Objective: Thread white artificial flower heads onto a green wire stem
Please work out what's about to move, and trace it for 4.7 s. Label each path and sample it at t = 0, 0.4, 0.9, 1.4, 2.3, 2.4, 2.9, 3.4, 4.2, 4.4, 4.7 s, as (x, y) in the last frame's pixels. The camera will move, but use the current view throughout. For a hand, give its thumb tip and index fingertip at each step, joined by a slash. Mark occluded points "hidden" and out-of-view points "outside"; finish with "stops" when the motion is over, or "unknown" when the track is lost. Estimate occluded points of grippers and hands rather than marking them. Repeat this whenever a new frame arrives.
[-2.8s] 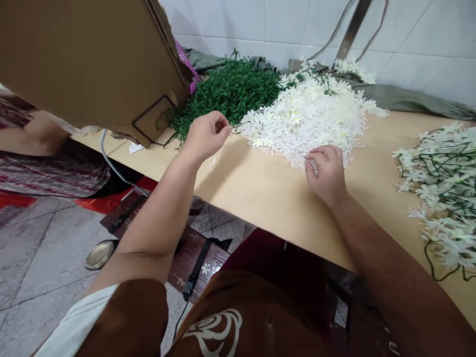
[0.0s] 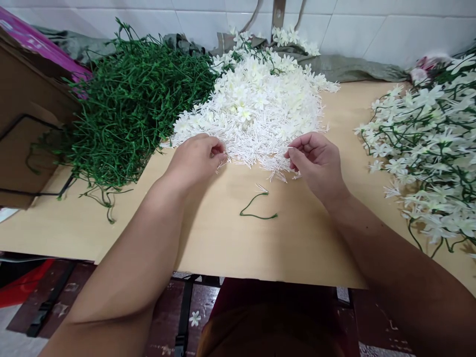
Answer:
white flower head: (222, 156) (240, 147) (263, 155) (262, 160) (265, 159) (266, 158) (268, 157) (268, 158) (266, 160) (263, 157) (266, 165)
left hand: (222, 156)/(223, 156) (238, 141)/(236, 139) (260, 153)/(260, 149) (261, 156)/(261, 153) (264, 157)/(262, 153) (262, 154)/(260, 150) (275, 160)/(268, 154) (271, 155)/(263, 154) (274, 155)/(262, 159) (272, 153)/(261, 159) (277, 159)/(265, 164)
right hand: (289, 151)/(291, 151) (276, 156)/(283, 156) (268, 161)/(273, 158) (266, 164)/(271, 161) (264, 159)/(271, 164) (265, 158)/(271, 163) (269, 155)/(274, 163) (264, 155)/(274, 164) (265, 154)/(275, 163) (263, 160)/(273, 159) (262, 167)/(275, 164)

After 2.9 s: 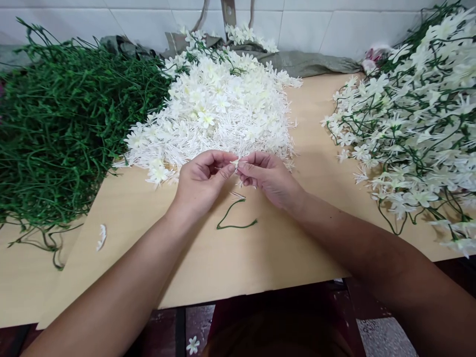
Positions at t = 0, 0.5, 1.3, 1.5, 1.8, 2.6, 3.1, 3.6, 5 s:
green wire stem: (227, 224) (227, 224) (227, 224) (227, 224) (227, 224) (229, 226) (230, 211) (230, 196) (227, 199)
white flower head: (236, 165) (236, 165) (234, 168) (229, 164) (234, 172) (257, 152) (235, 181) (245, 168) (244, 176)
left hand: (244, 166)/(237, 161) (240, 161)/(231, 162) (242, 161)/(230, 167) (239, 160)/(228, 167) (246, 165)/(234, 172) (244, 196)/(233, 196) unknown
right hand: (233, 164)/(243, 170) (228, 165)/(244, 171) (226, 164)/(244, 170) (222, 173)/(239, 166) (224, 180)/(242, 171) (232, 165)/(253, 160) (229, 184)/(240, 177) (245, 172)/(250, 170) (234, 187)/(246, 175)

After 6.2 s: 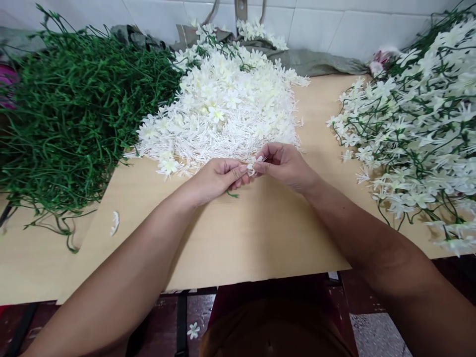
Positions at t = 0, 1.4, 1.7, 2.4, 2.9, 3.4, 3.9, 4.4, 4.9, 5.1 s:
white flower head: (251, 169) (266, 184) stops
white flower head: hidden (167, 138) (201, 142) (242, 164) (198, 138) (237, 156) (241, 155) (247, 160) stops
left hand: (261, 170)/(247, 182) (161, 146)/(159, 152) (199, 148)/(189, 145) (242, 159)/(232, 170) (201, 141)/(202, 135) (245, 161)/(238, 155) (246, 162)/(238, 153) (253, 168)/(249, 157) stops
right hand: (245, 174)/(258, 165) (272, 161)/(270, 157) (270, 154)/(267, 159) (242, 171)/(250, 170) (267, 164)/(266, 159) (266, 150)/(264, 151) (262, 154)/(253, 153) (257, 161)/(253, 161) (255, 158)/(252, 163) (253, 159)/(251, 164)

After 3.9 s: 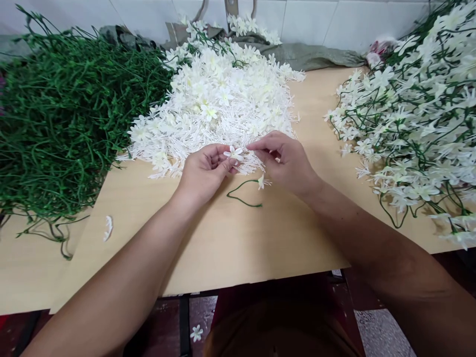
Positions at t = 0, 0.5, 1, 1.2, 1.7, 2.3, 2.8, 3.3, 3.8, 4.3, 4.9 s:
green wire stem: (233, 196) (233, 196) (233, 196) (233, 196) (233, 196) (233, 196) (233, 196) (250, 182) (203, 164) (227, 194) (228, 198)
white flower head: (262, 182) (262, 182) (262, 182) (262, 182) (262, 182) (262, 182) (262, 182) (260, 171) (242, 160) (243, 191) (249, 199)
white flower head: (235, 154) (241, 158) (242, 159) (242, 160) (245, 158) (247, 160) (259, 151) (258, 156) (249, 156) (248, 161) (245, 168)
left hand: (241, 161)/(232, 152) (248, 167)/(243, 155) (246, 165)/(242, 152) (246, 166)/(242, 152) (250, 165)/(245, 147) (247, 161)/(238, 158) (250, 173)/(240, 175) (243, 181)/(243, 186) (213, 141)/(201, 135) (255, 165)/(238, 173) (255, 171)/(240, 177)
right hand: (256, 152)/(247, 151) (251, 159)/(247, 159) (249, 155)/(246, 161) (247, 156)/(245, 162) (245, 160)/(252, 153) (242, 159)/(256, 154) (248, 153)/(259, 149) (248, 160)/(258, 154) (241, 166)/(249, 162) (248, 163)/(253, 163) (239, 176)/(253, 165)

